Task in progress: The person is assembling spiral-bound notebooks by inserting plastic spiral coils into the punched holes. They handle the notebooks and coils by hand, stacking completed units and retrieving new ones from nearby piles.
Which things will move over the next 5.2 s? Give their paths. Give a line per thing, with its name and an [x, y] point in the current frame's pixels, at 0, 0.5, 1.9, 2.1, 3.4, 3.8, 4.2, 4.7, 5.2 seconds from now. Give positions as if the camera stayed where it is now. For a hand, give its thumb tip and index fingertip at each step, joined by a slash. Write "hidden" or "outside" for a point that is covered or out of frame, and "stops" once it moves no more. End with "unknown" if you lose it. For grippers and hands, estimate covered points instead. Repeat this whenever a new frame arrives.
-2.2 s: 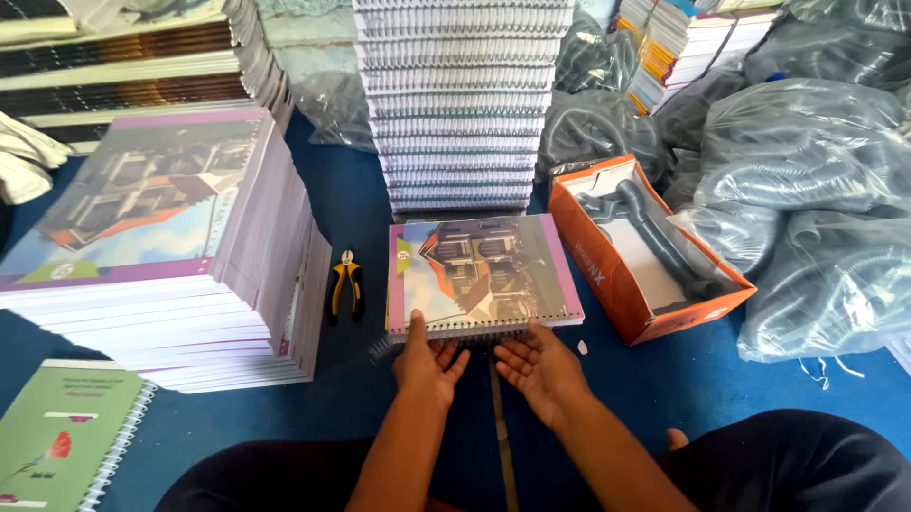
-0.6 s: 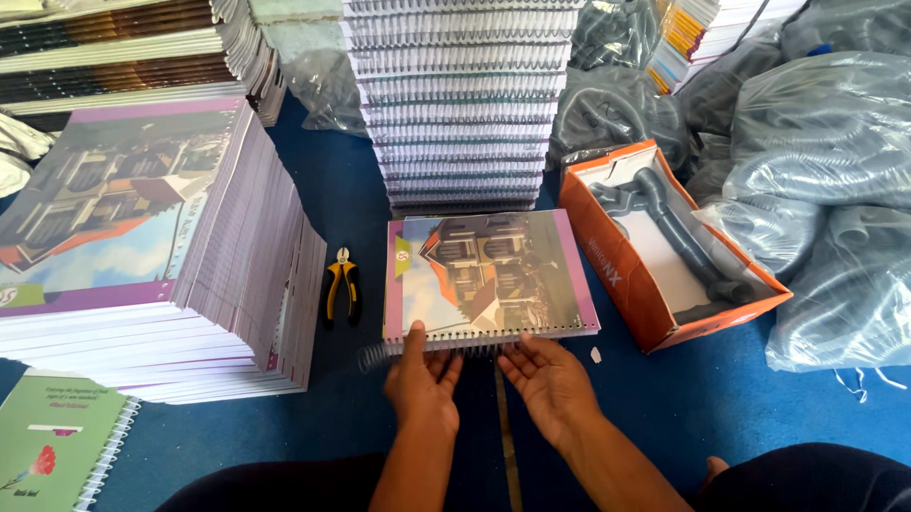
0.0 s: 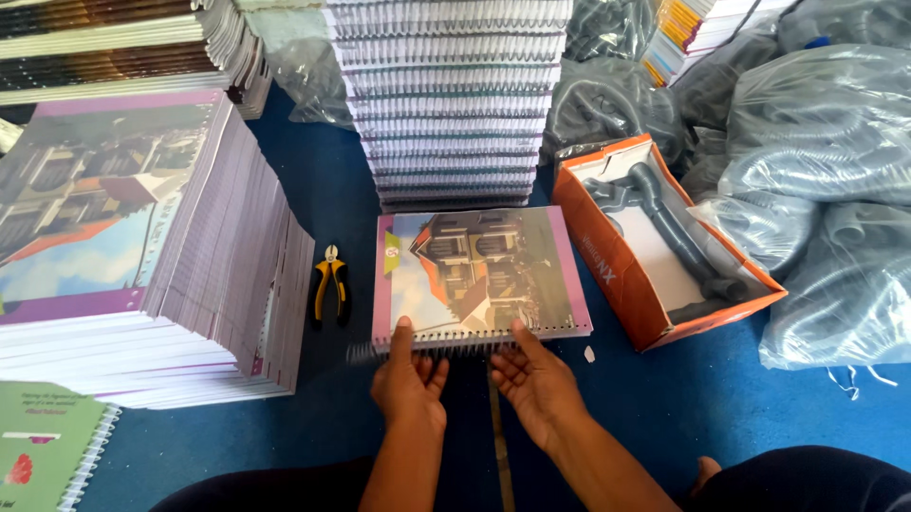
clear plastic spiral coil: [444, 348] [449, 349] [458, 347] [460, 346] [458, 345] [462, 343] stops
left hand: [404, 322]/[413, 342] [420, 340]/[416, 336] [400, 322]/[421, 344] [397, 329]/[415, 335] [432, 329]/[433, 340] [433, 331]/[429, 327] [397, 337]/[411, 338] [397, 338]/[410, 339] [409, 315]/[426, 336]
right hand: [516, 323]/[507, 341] [522, 326]/[510, 344] [551, 329]/[517, 340] [560, 332]/[517, 341] [528, 329]/[519, 330] [522, 330]/[514, 331] [518, 321]/[515, 344] [530, 323]/[528, 342] [556, 329]/[528, 338]

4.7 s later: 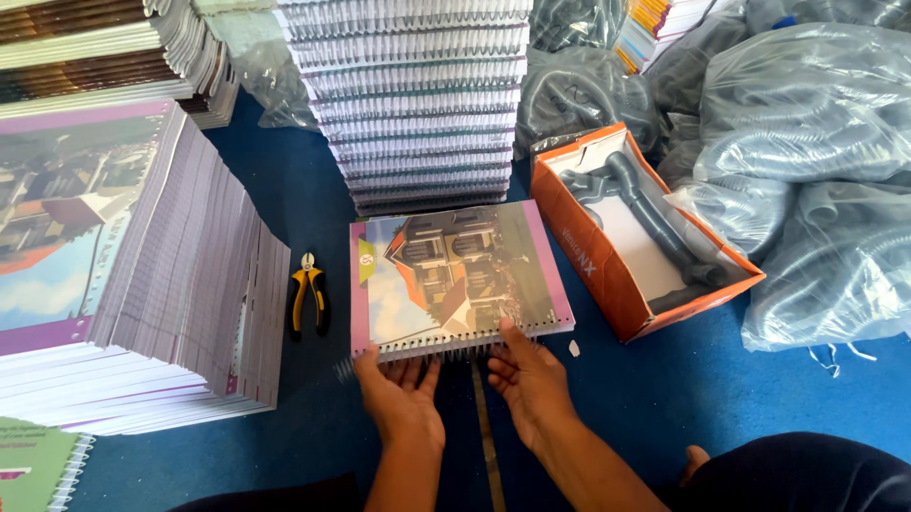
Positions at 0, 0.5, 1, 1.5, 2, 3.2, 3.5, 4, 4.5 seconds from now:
left hand: [368, 346]/[383, 346] [379, 322]/[400, 343] [379, 346]/[386, 337] [389, 326]/[399, 354] [384, 335]/[397, 343] [394, 329]/[407, 344] [391, 328]/[401, 338] [376, 342]/[388, 338] [373, 327]/[395, 345]
right hand: [505, 323]/[505, 342] [531, 328]/[504, 338] [533, 319]/[513, 328] [521, 321]/[512, 324] [517, 323]/[502, 329] [532, 324]/[519, 333] [540, 336]/[536, 337] [539, 318]/[531, 333] [531, 323]/[514, 325]

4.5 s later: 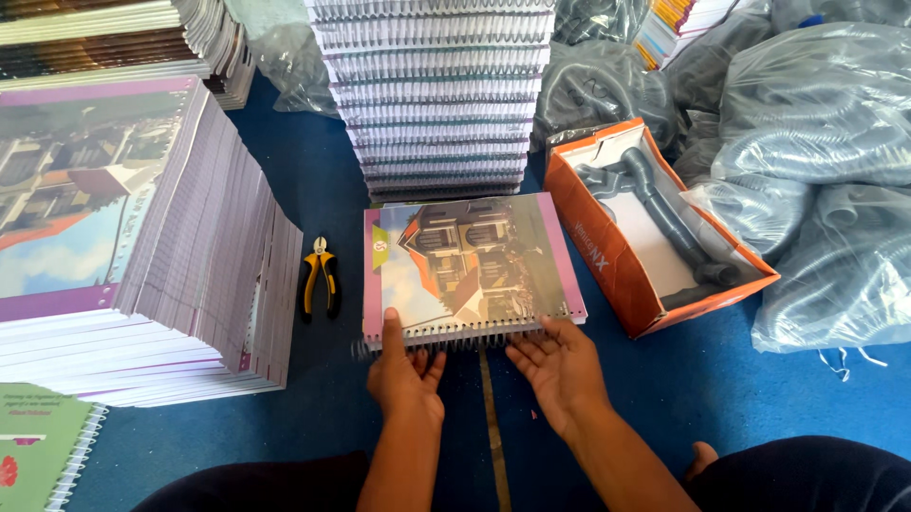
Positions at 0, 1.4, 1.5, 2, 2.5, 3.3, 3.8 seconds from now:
left hand: [390, 312]/[410, 332] [397, 316]/[422, 333] [384, 327]/[414, 327] [394, 324]/[418, 334] [409, 323]/[425, 326] [386, 331]/[394, 322] [387, 331]/[395, 321]
right hand: [548, 314]/[529, 316] [543, 311]/[533, 313] [544, 304]/[532, 321] [546, 302]/[534, 323] [568, 315]/[566, 321] [567, 302]/[561, 321] [569, 306]/[545, 311]

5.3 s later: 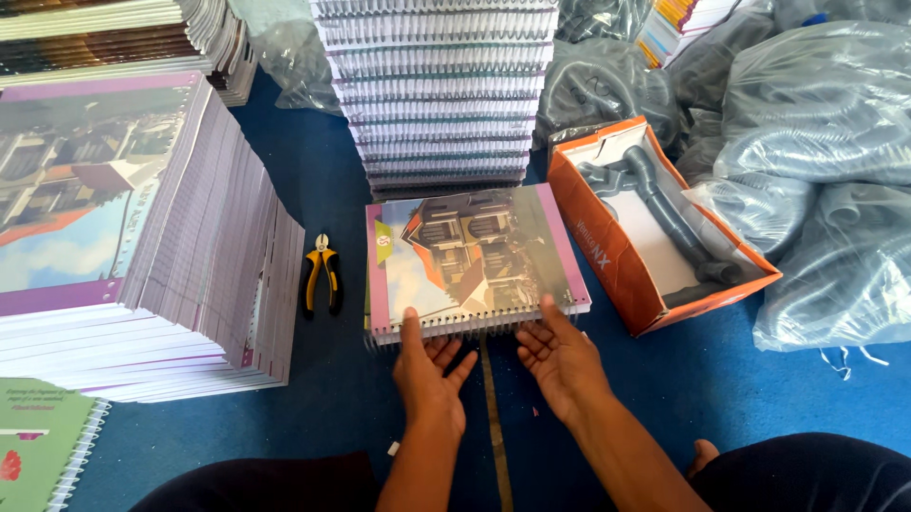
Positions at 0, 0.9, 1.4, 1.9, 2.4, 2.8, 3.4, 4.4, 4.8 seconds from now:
left hand: [411, 317]/[432, 328] [406, 309]/[418, 339] [399, 310]/[413, 336] [399, 312]/[413, 335] [404, 322]/[412, 323] [387, 321]/[406, 319] [390, 333]/[400, 321] [394, 326]/[414, 322] [404, 313]/[417, 338]
right hand: [546, 299]/[536, 315] [551, 306]/[542, 316] [573, 316]/[563, 318] [576, 308]/[570, 322] [583, 296]/[557, 329] [565, 300]/[550, 315] [554, 295]/[548, 319] [554, 298]/[543, 315] [583, 313]/[575, 316]

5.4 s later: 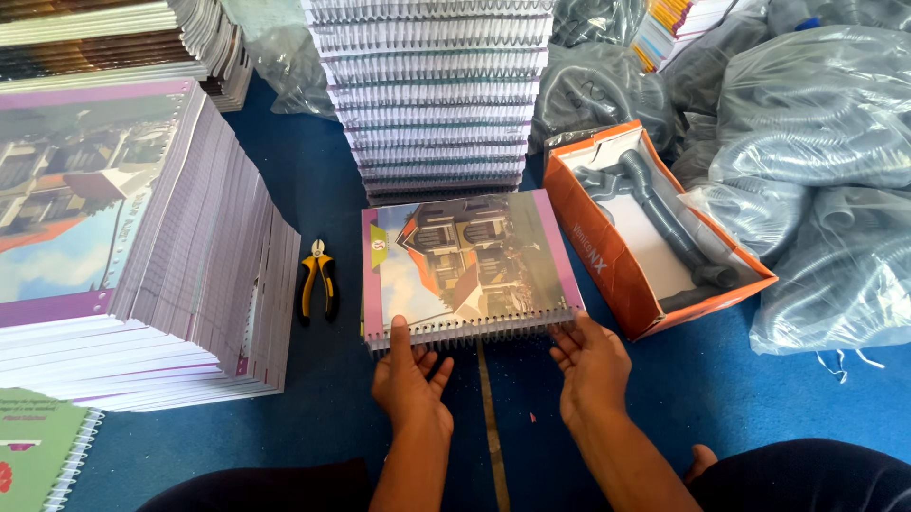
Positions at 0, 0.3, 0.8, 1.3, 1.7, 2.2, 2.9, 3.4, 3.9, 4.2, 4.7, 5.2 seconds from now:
purple notebook with house cover: [470, 265] [469, 264] [467, 262] [467, 265] [470, 264] [472, 267] [480, 271] [479, 280] [470, 335] [471, 345] stops
clear plastic spiral coil: [474, 329] [473, 327] [472, 325] [471, 328] [474, 327] [476, 332] [485, 335] [483, 265] [463, 304] [472, 306] [478, 300] [479, 300]
left hand: [400, 319]/[414, 343] [393, 336]/[402, 328] [388, 322]/[407, 330] [381, 325]/[408, 334] [382, 328]/[410, 331] [410, 321]/[428, 338] [496, 350]/[504, 321] [509, 299]/[514, 259] [494, 323]/[494, 287] [506, 334]/[495, 302] [614, 313]/[598, 279] [617, 300]/[609, 279]
right hand: [583, 315]/[576, 319] [578, 301]/[568, 326] [575, 299]/[549, 310] [564, 300]/[551, 318] [565, 296]/[551, 324] [580, 299]/[559, 320] [612, 317]/[579, 322] [555, 314]/[613, 263] [544, 346]/[570, 318] [547, 347]/[566, 318] [621, 304]/[608, 293] [627, 298]/[611, 293]

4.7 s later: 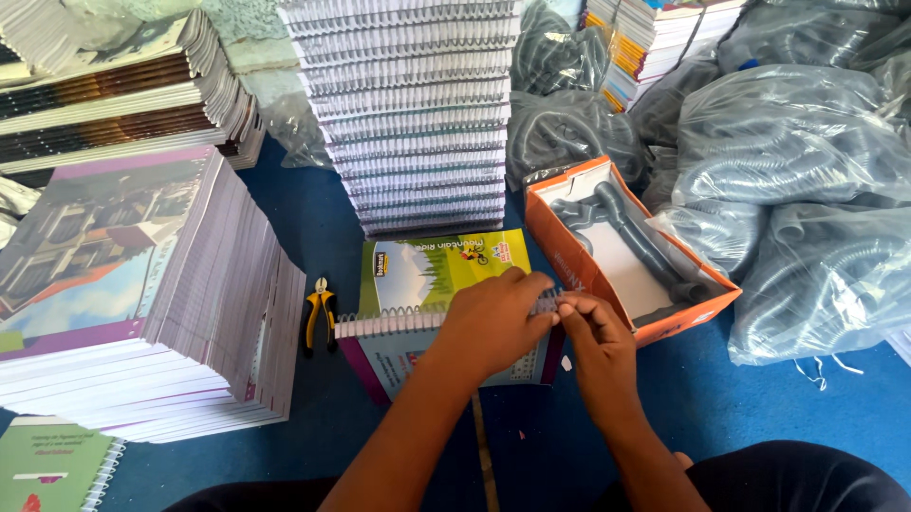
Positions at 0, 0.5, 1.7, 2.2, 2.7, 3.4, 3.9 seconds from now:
left hand: [555, 316]/[544, 290] [561, 307]/[559, 291] [555, 302]/[559, 292] [556, 311]/[561, 289] [551, 306]/[559, 271] [545, 316]/[542, 279] [494, 336]/[497, 296]
right hand: [568, 311]/[558, 303] [574, 305]/[561, 303] [578, 296]/[570, 295] [581, 291]/[572, 290] [574, 283]/[568, 289] [569, 300]/[558, 283] [529, 345]/[531, 310]

